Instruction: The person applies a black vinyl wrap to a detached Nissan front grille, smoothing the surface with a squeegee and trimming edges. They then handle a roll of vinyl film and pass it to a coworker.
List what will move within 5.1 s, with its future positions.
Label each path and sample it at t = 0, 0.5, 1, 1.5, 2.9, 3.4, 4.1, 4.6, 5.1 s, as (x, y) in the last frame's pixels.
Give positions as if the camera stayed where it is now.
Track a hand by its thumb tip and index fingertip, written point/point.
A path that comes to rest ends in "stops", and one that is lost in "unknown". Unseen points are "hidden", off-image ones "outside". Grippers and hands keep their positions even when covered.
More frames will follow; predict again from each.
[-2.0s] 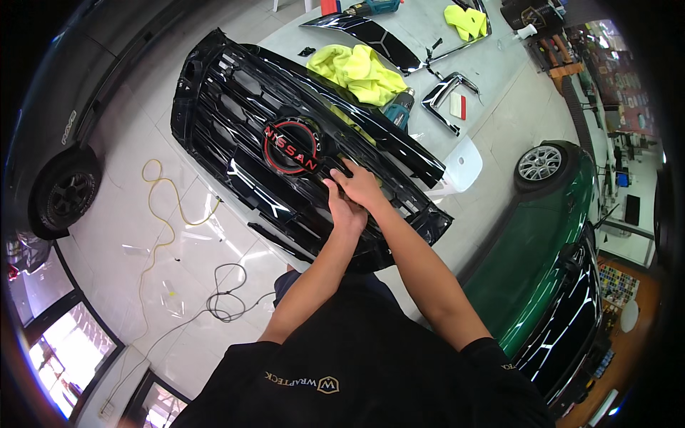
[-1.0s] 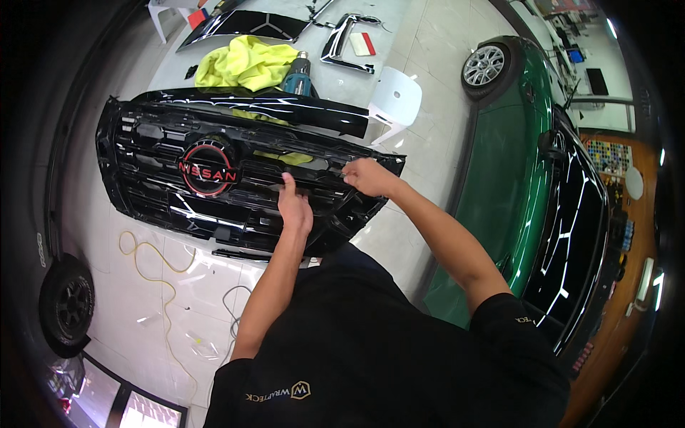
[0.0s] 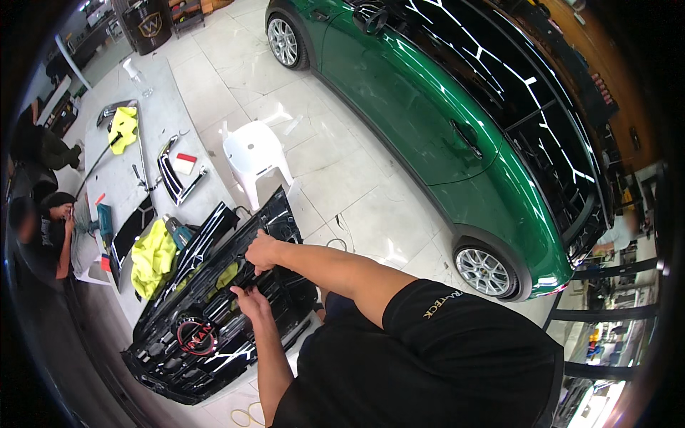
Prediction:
left hand: (228, 287)/(238, 279) (227, 283)/(236, 273) (213, 289)/(232, 287) (238, 305)/(232, 295) (382, 312)/(378, 311) (383, 245)/(380, 248) (318, 312)/(315, 307) (287, 334)/(286, 331) (318, 347)/(318, 345)
right hand: (261, 277)/(259, 261) (257, 274)/(254, 263) (357, 244)/(352, 241) (396, 233)/(391, 232) (458, 270)/(459, 272) (489, 215)/(486, 216) (421, 276)/(422, 277) (221, 183)/(218, 183) (163, 224)/(163, 221)

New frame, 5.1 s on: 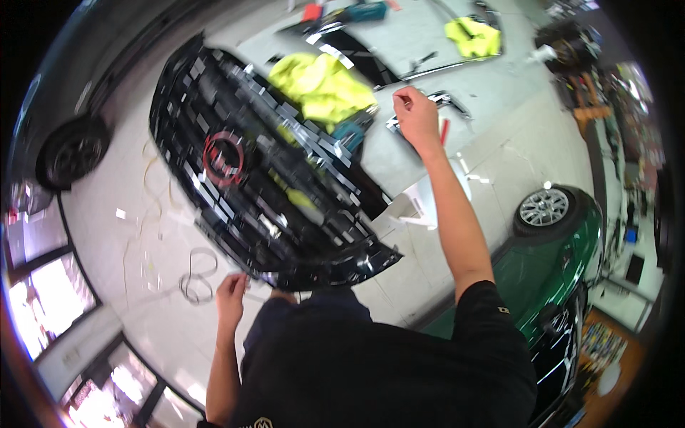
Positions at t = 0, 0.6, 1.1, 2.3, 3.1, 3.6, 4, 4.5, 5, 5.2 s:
long glossy black trim strip: (219, 247) (231, 253) (211, 263) (245, 264) (256, 229) (262, 220) (264, 218) (269, 224) (268, 219) (269, 219)
left hand: (244, 279)/(247, 276) (227, 246)/(219, 251) (214, 250)/(214, 253) (231, 223)/(235, 224) (234, 184)/(237, 182) (237, 180)/(236, 177) stops
right hand: (393, 101)/(394, 100) (338, 246)/(338, 246) (298, 283)/(298, 281) (276, 291)/(281, 285) (286, 261)/(291, 256) (291, 250)/(297, 245) (292, 249)/(298, 244) (300, 261)/(310, 258) (297, 252)/(305, 251) (297, 252)/(305, 250)

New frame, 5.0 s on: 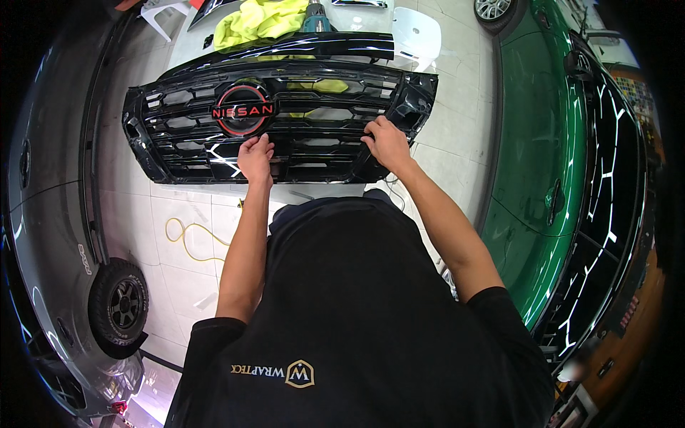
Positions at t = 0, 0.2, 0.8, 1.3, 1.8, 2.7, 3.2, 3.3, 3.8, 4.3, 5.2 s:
left hand: (266, 134)/(259, 137) (266, 134)/(259, 137) (266, 134)/(260, 139) (267, 134)/(262, 139) (269, 134)/(264, 138) (272, 134)/(267, 141) (311, 138)/(319, 143) (310, 133)/(322, 135) (306, 131)/(315, 130) (311, 130)/(321, 128) (325, 127)/(324, 128)
right hand: (364, 138)/(369, 131) (364, 138)/(368, 131) (363, 137)/(366, 120) (362, 134)/(365, 121) (302, 132)/(310, 120) (284, 136)/(295, 119) (324, 133)/(321, 115) (323, 135)/(320, 118) (323, 139)/(317, 118) (357, 128)/(351, 119) (345, 136)/(344, 120)

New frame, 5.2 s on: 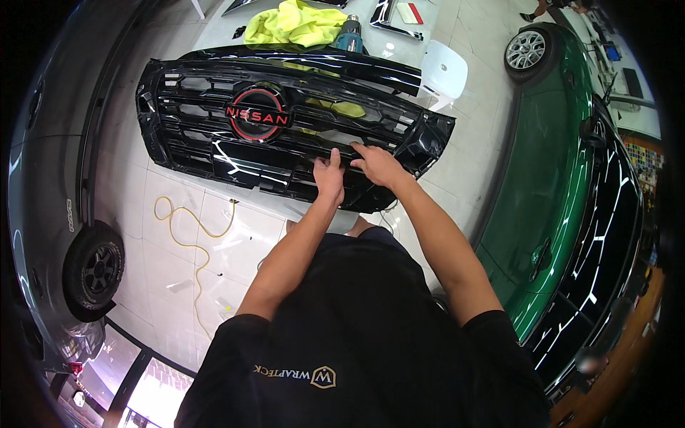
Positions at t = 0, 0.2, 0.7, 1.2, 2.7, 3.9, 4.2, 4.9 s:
left hand: (334, 148)/(333, 148) (335, 148)/(333, 150) (333, 149)/(332, 154) (332, 150)/(330, 154) (313, 178)/(319, 185) (366, 235)/(358, 241) (339, 247)/(333, 241) (460, 231)/(452, 226)
right hand: (352, 162)/(354, 145) (352, 162)/(354, 146) (377, 163)/(376, 154) (358, 166)/(369, 155) (380, 227)/(384, 220) (420, 309)/(417, 310) (369, 321)/(369, 320) (486, 300)/(485, 298)

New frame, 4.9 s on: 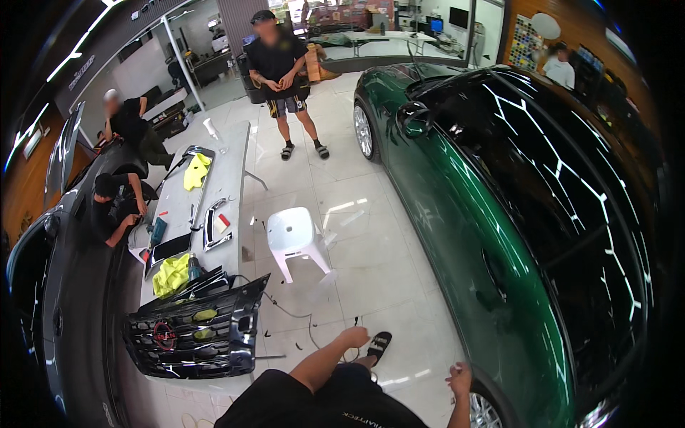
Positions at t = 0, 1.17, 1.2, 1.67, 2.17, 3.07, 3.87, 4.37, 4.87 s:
left hand: (370, 340)/(362, 340) (392, 355)/(388, 351) (385, 364)/(380, 361) outside (263, 425)/(259, 420) (215, 352)/(207, 339) (223, 351)/(218, 343) (222, 352)/(218, 344) (189, 358)/(190, 358)
right hand: (456, 368)/(459, 364) (455, 333)/(455, 332) (457, 338)/(458, 338) (415, 320)/(413, 320) (321, 366)/(327, 365) (231, 341)/(234, 334) (239, 342)/(243, 331) (238, 343)/(243, 332) (222, 345)/(225, 339)

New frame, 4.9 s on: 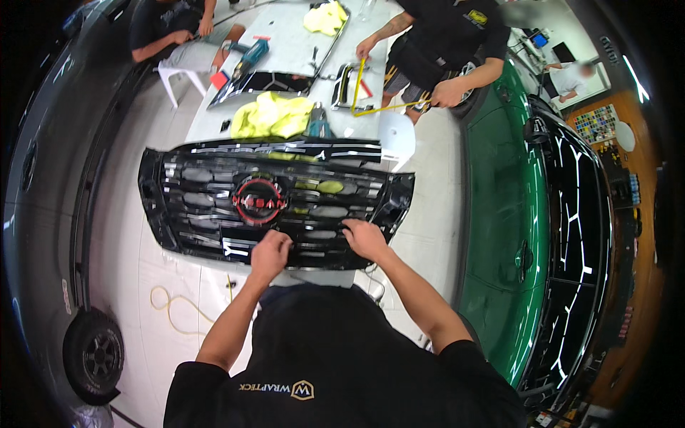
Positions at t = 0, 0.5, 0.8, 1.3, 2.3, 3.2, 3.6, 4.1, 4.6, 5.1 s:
left hand: (289, 242)/(288, 241) (266, 249)/(267, 244) (278, 251)/(279, 244) (318, 280)/(319, 282) (360, 286)/(358, 290) (173, 171)/(172, 175) (266, 243)/(269, 258) (348, 329)/(347, 329) (272, 283)/(272, 276) (299, 310)/(303, 309)
right hand: (346, 232)/(347, 224) (324, 229)/(330, 217) (323, 231)/(331, 216) (322, 234)/(328, 215) (327, 231)/(330, 216) (332, 242)/(337, 224) (329, 241)/(331, 222) (323, 229)/(327, 219) (228, 224)/(223, 217) (266, 245)/(265, 231)

